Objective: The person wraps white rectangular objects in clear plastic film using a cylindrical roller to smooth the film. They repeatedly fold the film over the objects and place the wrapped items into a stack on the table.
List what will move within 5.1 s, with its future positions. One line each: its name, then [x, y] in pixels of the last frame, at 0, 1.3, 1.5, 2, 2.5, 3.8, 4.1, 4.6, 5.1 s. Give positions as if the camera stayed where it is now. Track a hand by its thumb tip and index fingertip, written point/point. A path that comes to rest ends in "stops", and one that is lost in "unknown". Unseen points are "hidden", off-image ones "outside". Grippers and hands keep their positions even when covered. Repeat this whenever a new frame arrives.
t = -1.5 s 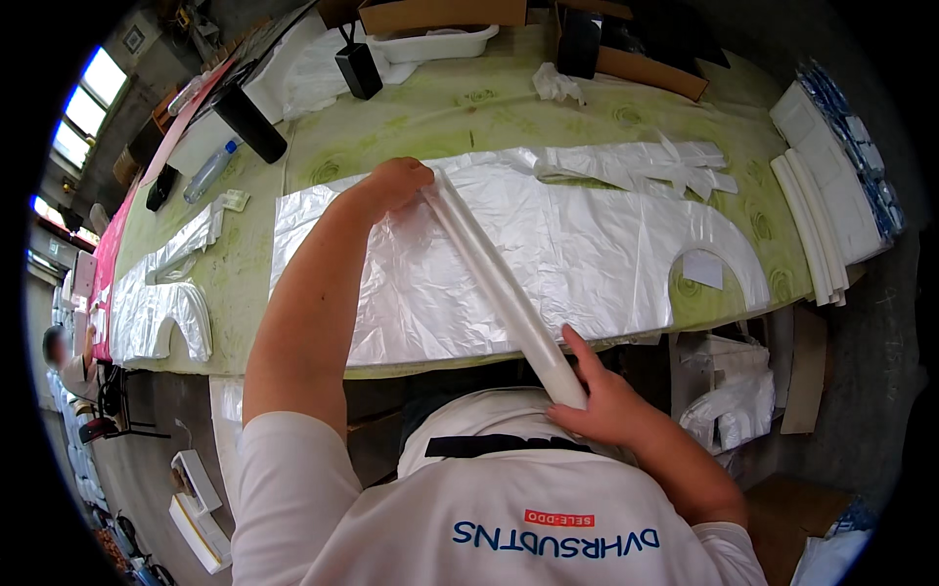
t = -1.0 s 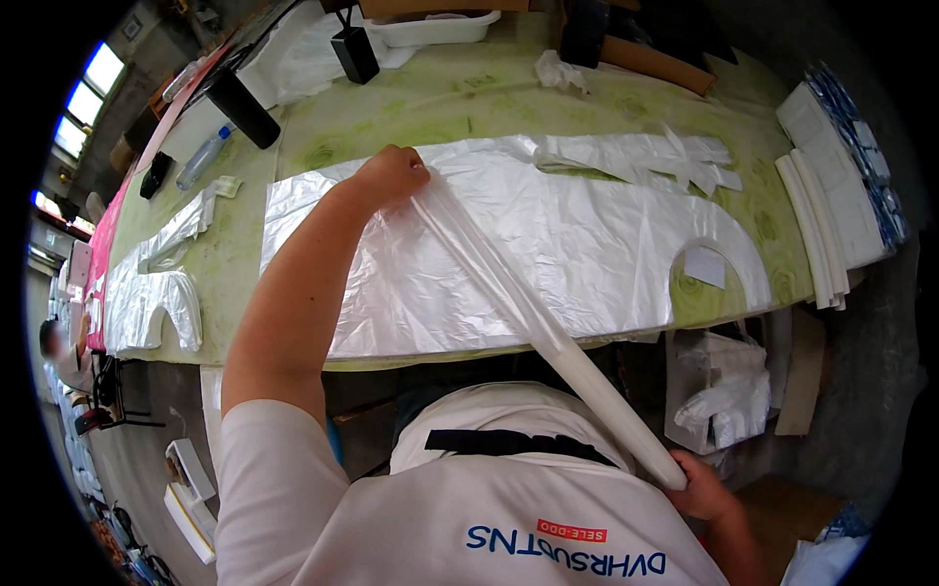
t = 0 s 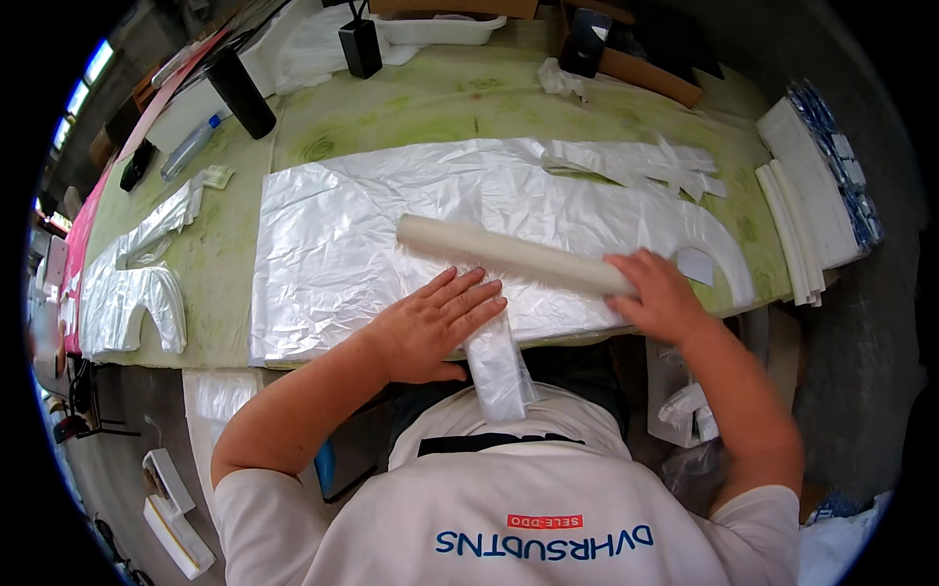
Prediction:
white cylindrical roller: [525, 259] [544, 184] stops
translucent plastic film sheet: [484, 315] [486, 284] [480, 260] [462, 251] [464, 272] [529, 282] [526, 275] [533, 284] [500, 380]
left hand: [462, 376]/[499, 302] [463, 315]/[438, 246] [457, 300]/[430, 239] [491, 307]/[466, 243] [486, 310]/[463, 245] [494, 301]/[493, 289] [493, 288]/[491, 264] [525, 337]/[539, 300] [494, 356]/[504, 350]
right hand: [617, 302]/[614, 262] [500, 305]/[501, 287] [493, 287]/[510, 267] [487, 291]/[500, 261] [480, 291]/[480, 274] [544, 311]/[552, 300] [541, 298]/[553, 301] [545, 297]/[550, 258] [528, 373]/[523, 335]

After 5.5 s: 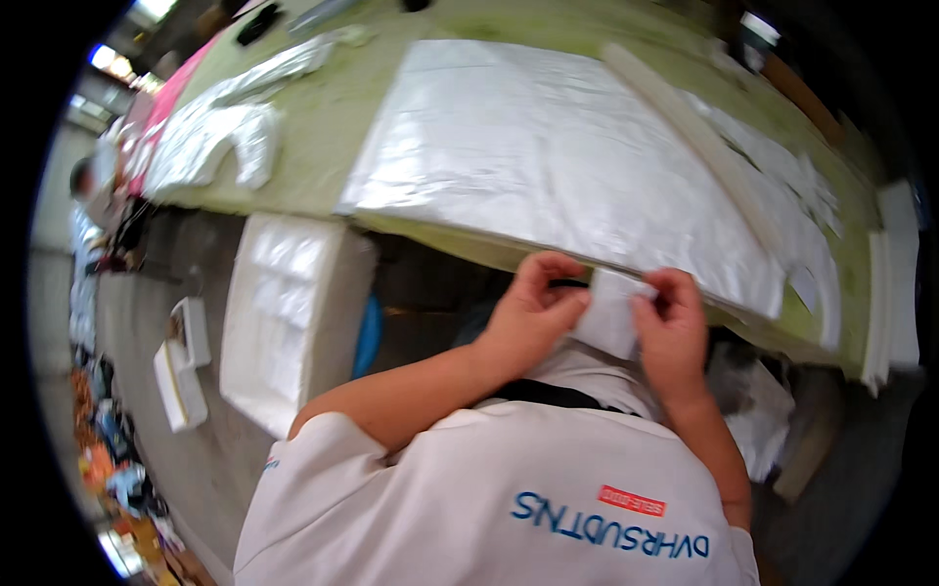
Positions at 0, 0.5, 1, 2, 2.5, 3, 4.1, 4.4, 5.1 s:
white cylindrical roller: [701, 136] [701, 136] [701, 136] [700, 146] [675, 219] [659, 210] stops
translucent plastic film sheet: [613, 312] [414, 254] [293, 301] hidden hidden hidden hidden hidden hidden
translucent plastic film sheet: [609, 161] [609, 161] [609, 161] [609, 161] [609, 161] [609, 161] [673, 186] [687, 191] [700, 213]
left hand: [582, 301]/[579, 276] [384, 271]/[385, 261] [276, 296]/[280, 291] [314, 230]/[315, 220] [671, 263]/[698, 231] [737, 289]/[746, 261] [740, 255]/[730, 251] [745, 248]/[736, 239] [792, 187]/[781, 177]
right hand: [632, 302]/[642, 278] [617, 309]/[621, 284] [602, 315]/[601, 294] [734, 250]/[741, 209] [654, 325]/[679, 281] [674, 342]/[684, 321] [743, 335]/[757, 322] [761, 248]/[779, 223] [783, 243]/[811, 226]

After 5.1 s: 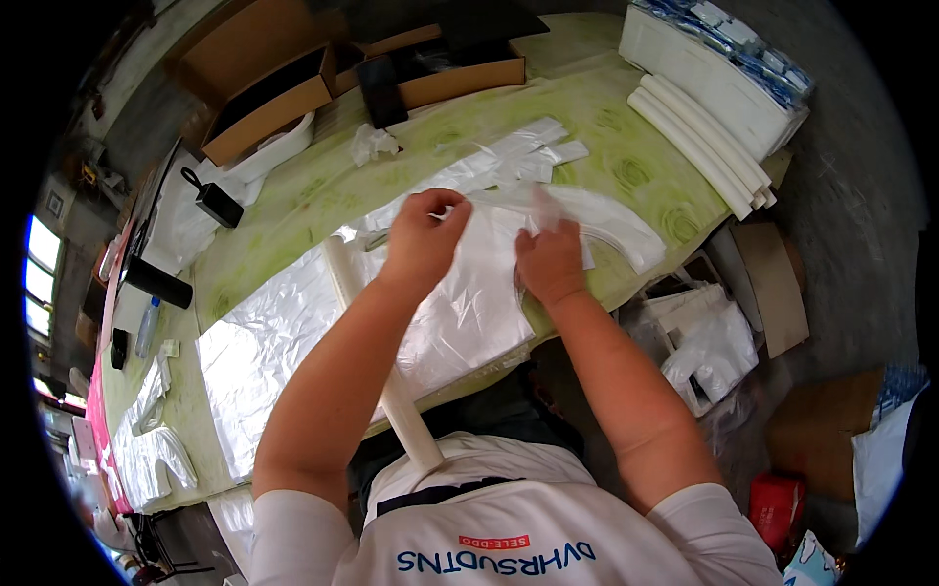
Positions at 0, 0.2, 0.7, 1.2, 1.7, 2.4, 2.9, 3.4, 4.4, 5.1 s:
white cylindrical roller: [374, 352] [374, 352] [374, 352] [374, 353] [358, 365] [343, 376] [341, 378] [339, 374] [269, 407] [231, 420]
translucent plastic film sheet: [455, 278] [411, 299] [354, 340] [342, 326] [356, 325] [378, 313] [367, 328] [323, 329] [272, 377] [233, 396]
left hand: [458, 208]/[450, 206] [297, 260]/[297, 254] [259, 353]/[248, 346] [366, 376]/[354, 346] [347, 344]/[344, 331] [345, 392]/[329, 343] [345, 392]/[331, 342] [312, 390]/[283, 364] [265, 409]/[252, 395] [256, 441]/[218, 413]
right hand: [524, 236]/[534, 192] [557, 214]/[594, 184] [580, 234]/[594, 211] [402, 415]/[378, 399] [390, 407]/[371, 392] [424, 203]/[440, 169] [455, 253]/[444, 217] [337, 396]/[301, 367] [364, 489]/[343, 487] [378, 482]/[361, 480]

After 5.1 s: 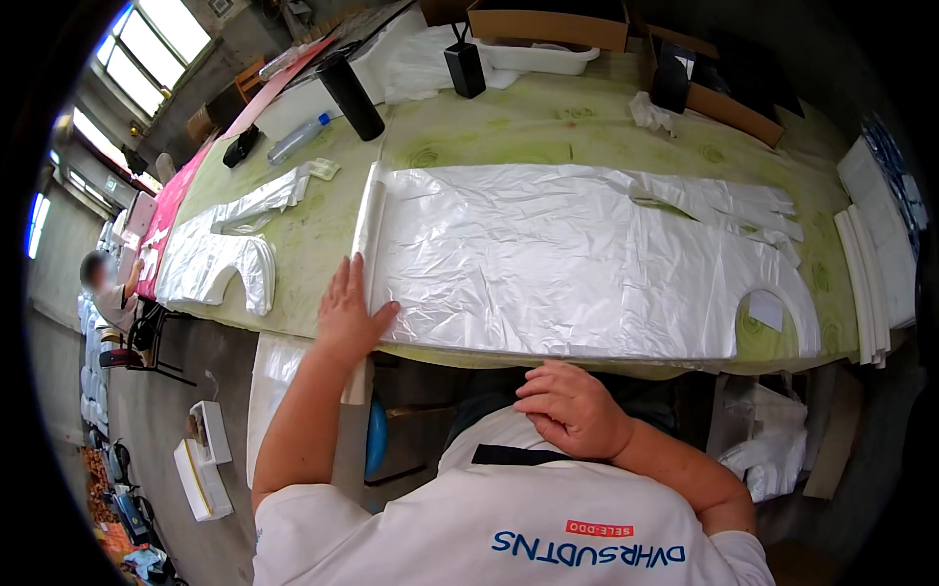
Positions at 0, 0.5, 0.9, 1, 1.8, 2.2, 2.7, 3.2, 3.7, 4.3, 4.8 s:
white cylindrical roller: [362, 271] [380, 274] [509, 325] [512, 329] [544, 320] [592, 325] [605, 343] [604, 339] [607, 332] [621, 364] [668, 462]
translucent plastic film sheet: [367, 249] [380, 247] [513, 277] [523, 296] [547, 288] [583, 296] [594, 307] [594, 307] [597, 299] [582, 291] [576, 288]
left hand: [380, 306]/[354, 257] [366, 292]/[361, 250] [508, 358]/[488, 302] [528, 408]/[502, 329] [545, 404]/[517, 343] [587, 306]/[600, 278] [556, 210]/[537, 217] [573, 191]/[540, 213] [548, 179]/[565, 208] [539, 196]/[535, 197] [537, 183]/[527, 161]
right hand: [533, 417]/[523, 407] [538, 408]/[527, 395] [559, 376]/[546, 360] [564, 361]/[546, 356] [552, 361]/[535, 364] [610, 373]/[601, 367] [627, 407]/[624, 388] [632, 417]/[629, 390] [633, 414]/[632, 386] [642, 476]/[652, 436] [687, 544]/[697, 512]

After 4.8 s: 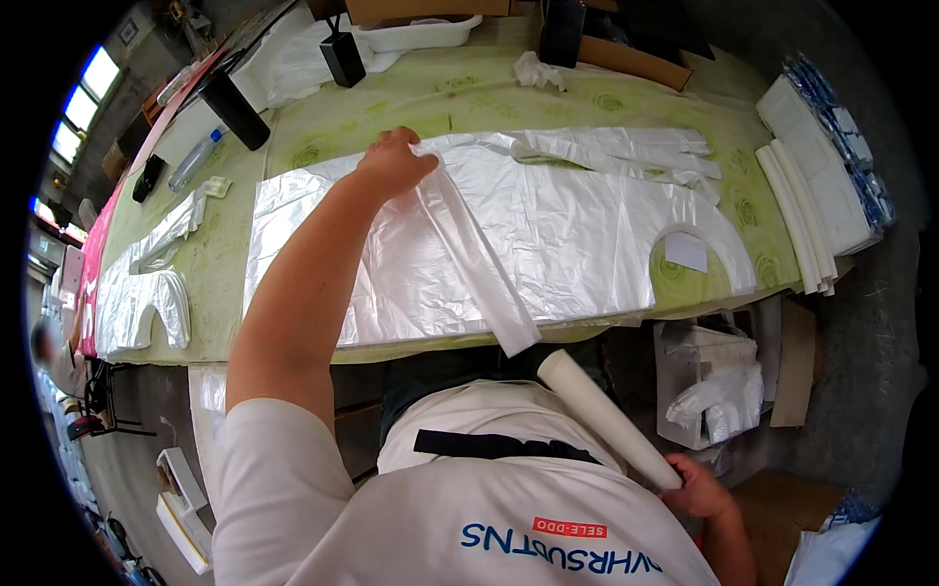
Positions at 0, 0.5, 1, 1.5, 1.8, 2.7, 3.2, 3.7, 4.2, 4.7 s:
white cylindrical roller: [612, 422] [536, 288] [550, 188] [560, 202] stops
translucent plastic film sheet: [478, 261] [475, 292] [478, 289] [478, 273] [473, 261] [507, 319] [514, 313] [522, 282] [529, 287] [505, 358]
left hand: [422, 161]/[411, 140] [470, 369]/[504, 318] [460, 354]/[507, 337] [462, 333]/[441, 253] [451, 297]/[435, 231] [468, 359]/[521, 322] [480, 325]/[502, 310] [494, 295]/[485, 285] [527, 328]/[541, 269] [507, 350]/[521, 342]
right hand: [653, 501]/[656, 467] [636, 349]/[637, 303] [616, 242]/[614, 204] [494, 311]/[498, 304] [494, 284]/[501, 277] [541, 326]/[531, 307] [545, 336]/[541, 315] [540, 307]/[550, 304] [548, 301]/[557, 256] [529, 369]/[525, 325]

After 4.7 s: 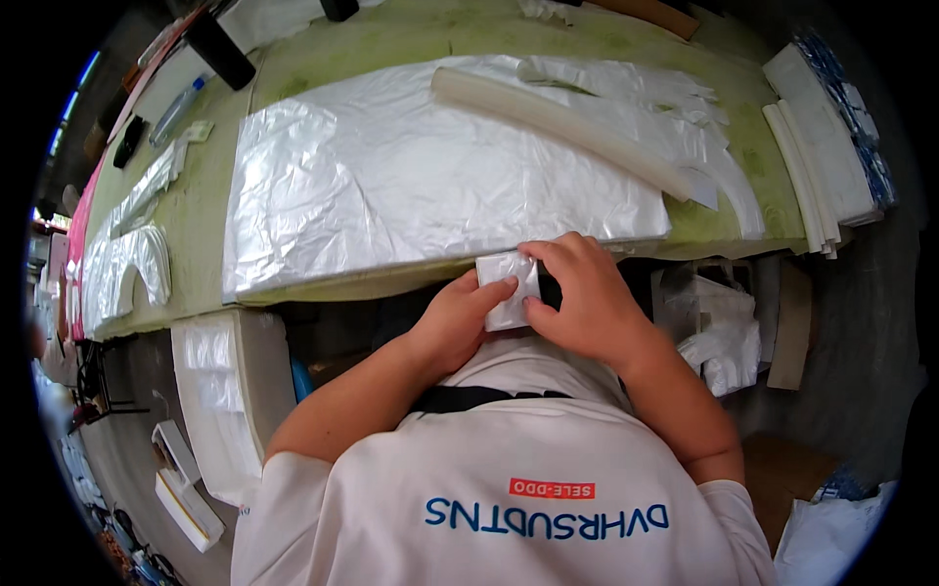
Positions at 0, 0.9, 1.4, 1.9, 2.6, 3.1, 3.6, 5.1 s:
white cylindrical roller: [568, 126] [568, 126] [568, 126] [544, 118] [535, 170] [562, 169] stops
translucent plastic film sheet: [508, 289] [307, 325] [238, 393] hidden hidden hidden hidden hidden
translucent plastic film sheet: [477, 168] [477, 168] [477, 168] [477, 168] [477, 168] [477, 168] [512, 147] [551, 176]
left hand: [510, 280]/[523, 272] [292, 352]/[280, 330] [241, 393]/[237, 382] [232, 352]/[227, 342] [557, 214]/[566, 171] [617, 225]/[617, 198] [603, 206]/[594, 200] [643, 113]/[627, 110]
right hand: [535, 299]/[529, 250] [491, 298]/[487, 284] [486, 306]/[480, 294] [645, 185]/[634, 145] [540, 268]/[557, 217] [576, 298]/[569, 274] [632, 289]/[646, 268] [632, 163]/[635, 124]

